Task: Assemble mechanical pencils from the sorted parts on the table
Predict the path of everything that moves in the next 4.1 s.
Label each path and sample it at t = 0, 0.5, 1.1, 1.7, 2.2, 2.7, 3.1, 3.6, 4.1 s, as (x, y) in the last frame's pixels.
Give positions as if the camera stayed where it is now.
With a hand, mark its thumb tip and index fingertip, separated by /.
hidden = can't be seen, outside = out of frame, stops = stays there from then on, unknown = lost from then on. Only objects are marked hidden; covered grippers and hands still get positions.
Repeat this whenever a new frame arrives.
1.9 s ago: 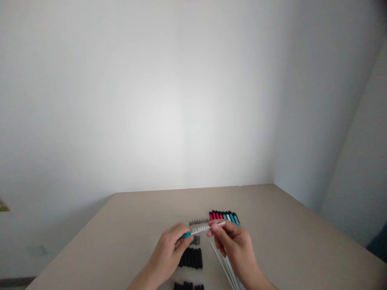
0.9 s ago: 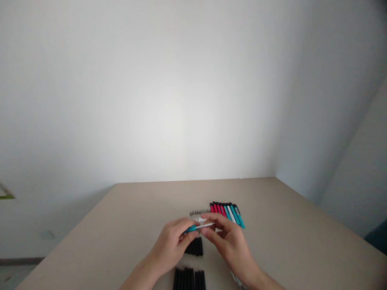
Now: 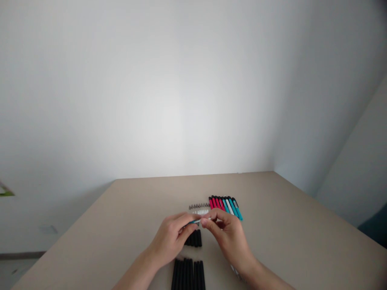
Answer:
teal pen barrel with black clip: (192, 223) (191, 224) (183, 224) (186, 248) (186, 248) (184, 234) (183, 223) (180, 237) (182, 243)
thin white refill: (203, 220) (203, 220) (200, 216) (201, 220) (201, 221) (200, 217) (193, 227) (171, 217) (178, 216)
left hand: (196, 225)/(204, 222) (195, 226)/(201, 227) (194, 221)/(194, 230) (201, 224)/(204, 240) (199, 223)/(204, 243) (195, 220)/(198, 230) (193, 228)/(194, 228) (185, 212)/(192, 215) (189, 213)/(197, 222)
right hand: (201, 218)/(202, 224) (201, 218)/(202, 225) (203, 217)/(201, 217) (205, 213)/(205, 223) (204, 212)/(206, 226) (208, 218)/(205, 213) (206, 220)/(204, 216) (207, 223)/(204, 219) (205, 229)/(199, 230)

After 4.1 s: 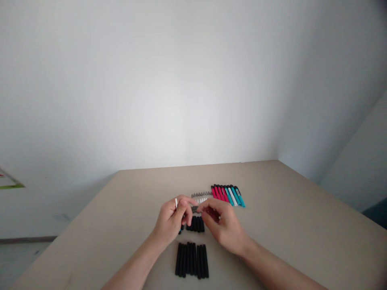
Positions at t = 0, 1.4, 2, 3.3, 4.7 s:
teal pen barrel with black clip: (181, 228) (167, 215) (167, 214) (167, 216) hidden
thin white refill: (177, 203) (155, 191) (155, 192) (158, 192) (169, 185)
left hand: (188, 200)/(196, 208) (167, 186)/(172, 198) (167, 187)/(172, 197) (170, 188)/(173, 198) (173, 185)/(171, 199)
right hand: (204, 215)/(199, 217) (206, 215)/(199, 217) (195, 247)/(184, 207) (211, 232)/(195, 203) (211, 211)/(200, 204)

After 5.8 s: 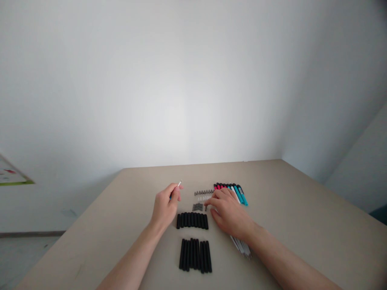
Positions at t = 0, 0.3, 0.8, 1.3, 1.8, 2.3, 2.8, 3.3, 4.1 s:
thin white refill: (179, 184) (182, 186) (194, 196) (197, 200) (198, 202) (197, 203) (197, 204) (198, 202) (193, 199)
small metal spring: (206, 208) (206, 203) (206, 195) (204, 199) (203, 201) (200, 203) (198, 204) hidden hidden
left hand: (179, 189)/(183, 190) (181, 190)/(185, 193) (187, 198)/(193, 201) (190, 202)/(193, 208) (191, 203)/(194, 209) (193, 204)/(194, 212) (197, 207)/(202, 207) (194, 204)/(194, 213) (191, 202)/(190, 210)
right hand: (216, 210)/(205, 208) (211, 208)/(208, 212) (210, 197)/(208, 201) (210, 200)/(203, 198) (208, 201)/(202, 199) (208, 202)/(201, 200) (207, 203)/(200, 201) (213, 198)/(207, 194) (227, 185)/(222, 184)

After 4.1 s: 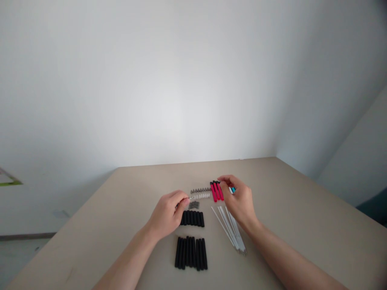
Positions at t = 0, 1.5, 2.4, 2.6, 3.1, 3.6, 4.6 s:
teal pen barrel with black clip: hidden hidden (167, 199) (167, 202) (166, 208) (168, 210) (167, 201)
thin white refill: (189, 197) (184, 194) (178, 187) (176, 185) (164, 180) (169, 180) (180, 188)
small metal spring: hidden (185, 194) (179, 186) (176, 184) (164, 177) (170, 178) (181, 187)
left hand: (187, 200)/(186, 208) (183, 197)/(182, 206) (176, 192)/(179, 194) (176, 189)/(178, 193) (169, 181)/(166, 189) (172, 182)/(171, 189) (180, 191)/(180, 201)
right hand: (223, 183)/(218, 182) (236, 178)/(232, 175) (219, 188)/(213, 187) (215, 194)/(209, 191) (217, 191)/(211, 190) (206, 208)/(202, 205) (214, 241)/(208, 245)

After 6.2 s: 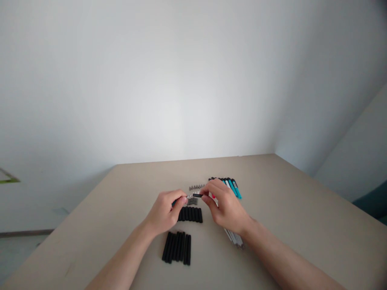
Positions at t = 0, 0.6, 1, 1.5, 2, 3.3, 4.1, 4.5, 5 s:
teal pen barrel with black clip: (174, 204) (178, 205) (184, 202) (185, 198) (182, 200) (178, 207) (179, 203) stops
long black tube: (199, 196) (195, 200) (192, 201) (195, 198) (196, 197) (193, 200) (193, 197) (189, 196) (189, 196)
left hand: (186, 198)/(185, 208) (188, 202)/(188, 212) (184, 203)/(198, 197) (187, 199)/(192, 193) (188, 200)/(191, 199) (190, 202)/(189, 207) (187, 198)/(188, 206) (189, 198)/(190, 202) (189, 198)/(189, 201)
right hand: (206, 196)/(202, 198) (201, 199)/(195, 201) (197, 200)/(193, 202) (199, 196)/(195, 199) (200, 199)/(196, 197) (196, 201)/(197, 205) (200, 202)/(196, 196) (202, 225)/(192, 193) (201, 218)/(192, 187)

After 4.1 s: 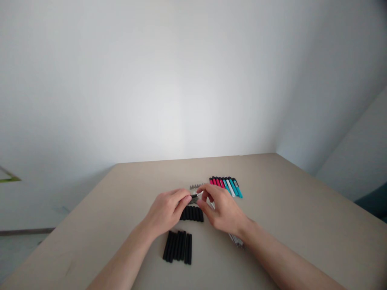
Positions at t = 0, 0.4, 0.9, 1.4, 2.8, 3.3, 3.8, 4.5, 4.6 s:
teal pen barrel with black clip: (180, 202) (180, 200) (180, 200) (180, 198) (182, 200) (185, 197) stops
short black grip sleeve: (201, 215) (201, 215) (200, 210) (204, 190) (201, 194) (201, 192) (200, 193) (198, 196) (198, 196)
left hand: (188, 197)/(188, 205) (190, 198)/(191, 201) (190, 198)/(190, 200) (189, 198)/(189, 196) (190, 199)/(189, 203) (185, 198)/(195, 196) stops
right hand: (201, 202)/(197, 195) (203, 224)/(193, 193) (202, 218)/(193, 186) (211, 196)/(203, 178) (208, 196)/(200, 184) (207, 195)/(200, 184) (206, 197)/(199, 186) stops

